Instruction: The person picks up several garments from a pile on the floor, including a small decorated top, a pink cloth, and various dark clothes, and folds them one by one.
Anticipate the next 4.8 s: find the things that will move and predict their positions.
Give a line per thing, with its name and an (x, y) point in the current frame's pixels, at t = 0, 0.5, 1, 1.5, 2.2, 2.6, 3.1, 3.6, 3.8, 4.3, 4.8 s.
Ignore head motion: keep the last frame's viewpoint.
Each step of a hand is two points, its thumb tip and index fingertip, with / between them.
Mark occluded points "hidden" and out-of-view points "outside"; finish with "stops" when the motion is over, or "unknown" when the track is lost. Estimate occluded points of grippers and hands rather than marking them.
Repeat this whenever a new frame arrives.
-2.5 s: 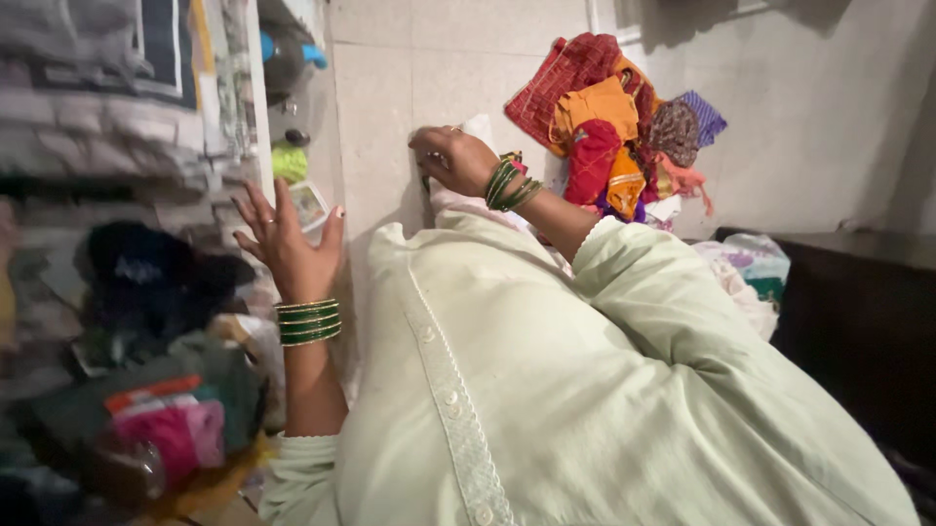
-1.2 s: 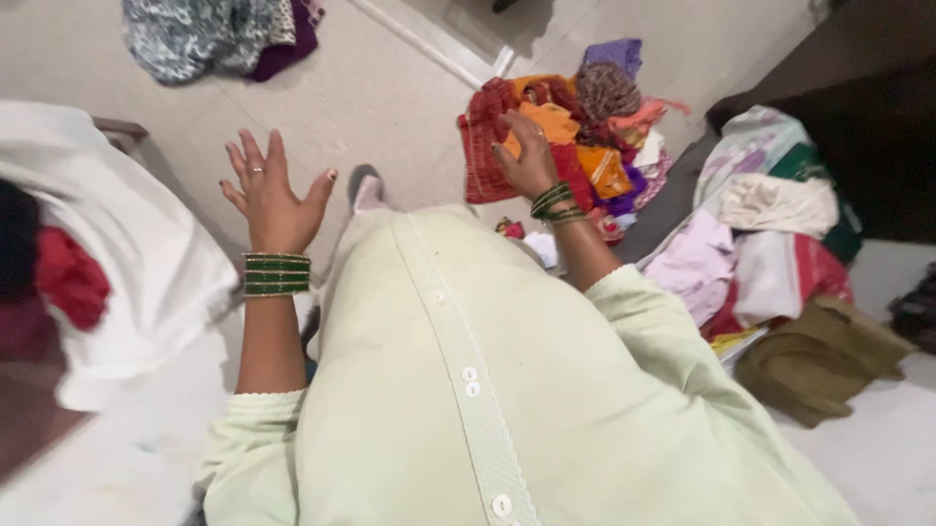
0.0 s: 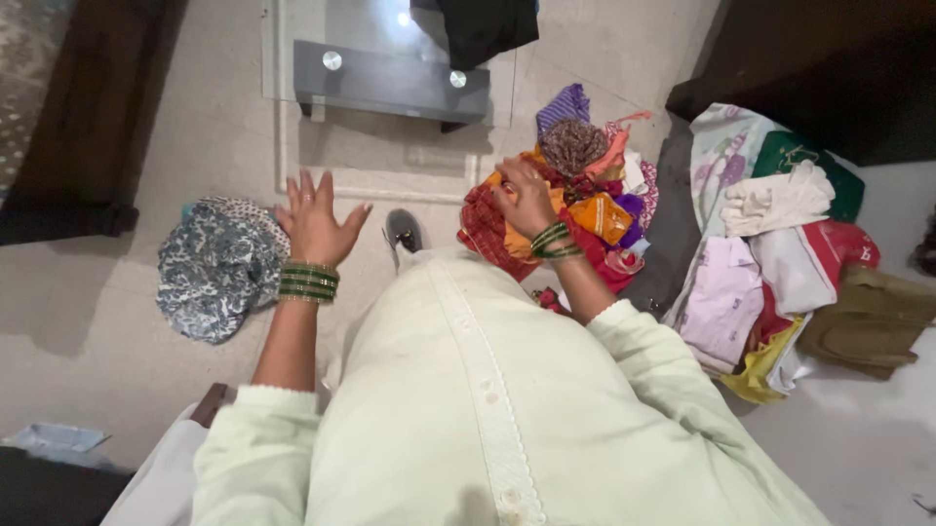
black garment: (483, 26) (483, 26) (483, 26) (456, 17) outside outside (564, 129) (582, 188) (566, 190) (522, 151) (308, 3)
left hand: (369, 210)/(327, 173) (376, 78)/(350, 42) outside outside outside outside (517, 176)/(524, 162) (517, 41)/(531, 68) (495, 52)/(536, 111) (455, 84)/(488, 47) (317, 2)/outside
right hand: (498, 191)/(500, 166) (496, 112)/(504, 93) (473, 45)/(488, 25) (486, 119)/(505, 116) (474, 96)/(488, 89) (474, 93)/(478, 85) (570, 121)/(538, 104) (610, 186)/(588, 161) (602, 185)/(582, 162) (594, 167)/(582, 151) (500, 148)/(498, 153)

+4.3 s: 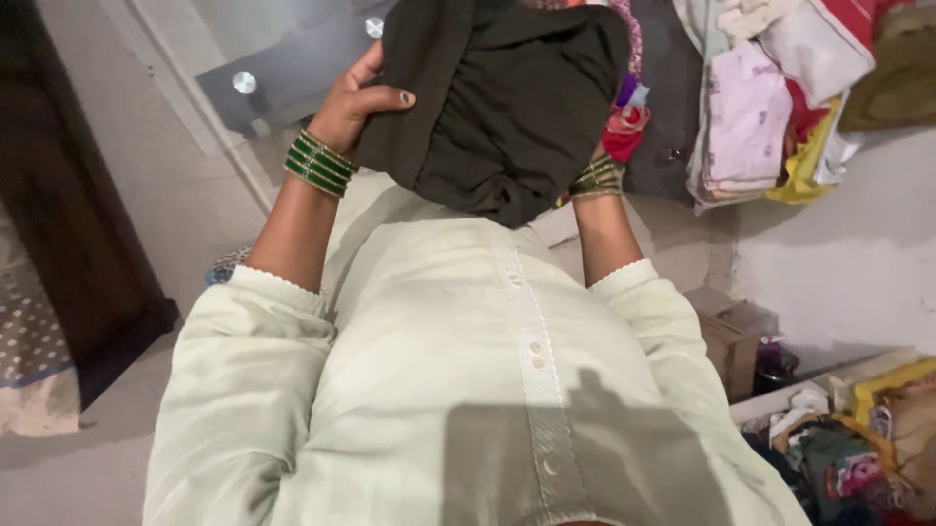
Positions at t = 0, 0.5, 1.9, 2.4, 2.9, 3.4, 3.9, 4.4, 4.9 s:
black garment: (494, 105) (203, 56) (204, 4) stops
blue and brown underwear bundle: hidden hidden hidden hidden outside outside outside outside (554, 218)
left hand: (403, 100)/(415, 34) (210, 55)/(160, 9) outside outside outside (267, 5)/(277, 23) outside outside (567, 111)/(583, 141)
right hand: (578, 88)/(557, 73) (469, 104)/(467, 106) outside unknown

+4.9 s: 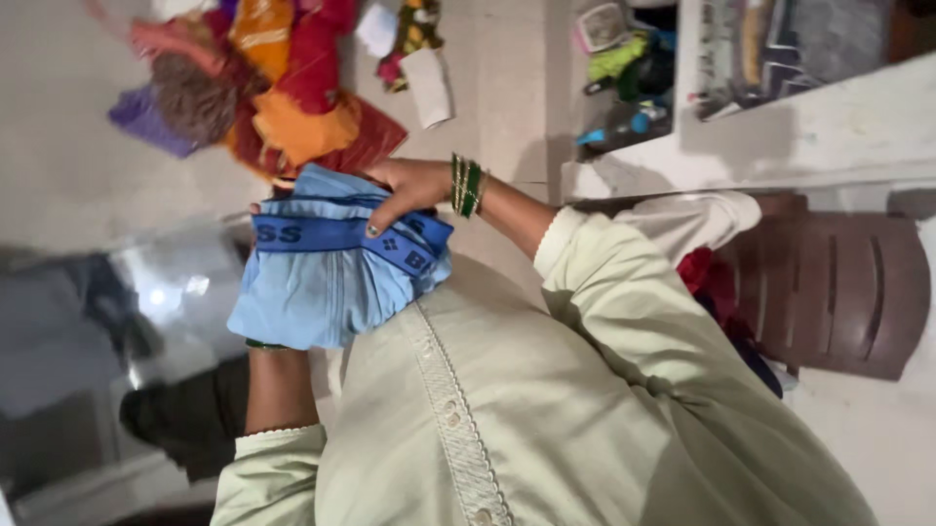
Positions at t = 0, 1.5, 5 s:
blue and brown underwear bundle: (344, 260) outside outside
left hand: (239, 219)/(277, 186) outside outside
right hand: (374, 238)/(348, 214) outside outside

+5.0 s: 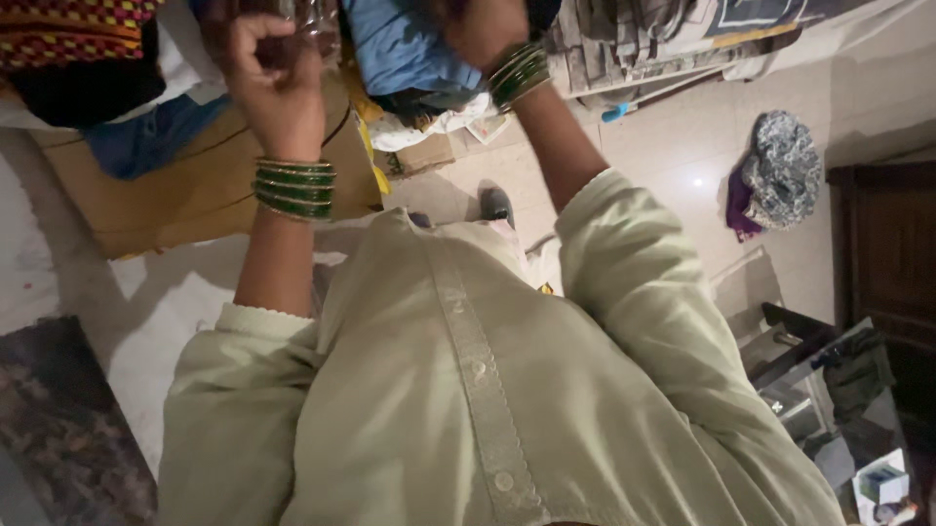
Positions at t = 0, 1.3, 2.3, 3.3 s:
blue and brown underwear bundle: (409, 47) (461, 30) (461, 30) hidden
left hand: (308, 49)/(286, 33) (462, 61)/(453, 13) (708, 182)/(726, 167) outside
right hand: (436, 5)/(457, 10) (554, 243)/(557, 222) (720, 252)/(726, 243) (864, 320)/(867, 324)

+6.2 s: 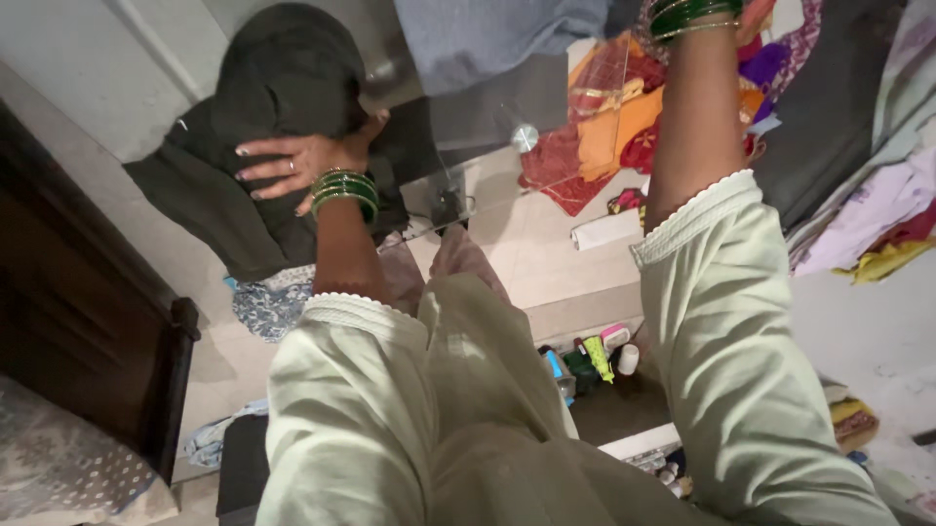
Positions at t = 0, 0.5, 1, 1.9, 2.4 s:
grey folded garment: (497, 37) (497, 37) (468, 40) (517, 307) (346, 404)
left hand: (376, 110)/(238, 151) (383, 113)/(242, 151) (379, 116)/(240, 156) (345, 213)/(278, 185) (272, 345)/(248, 335)

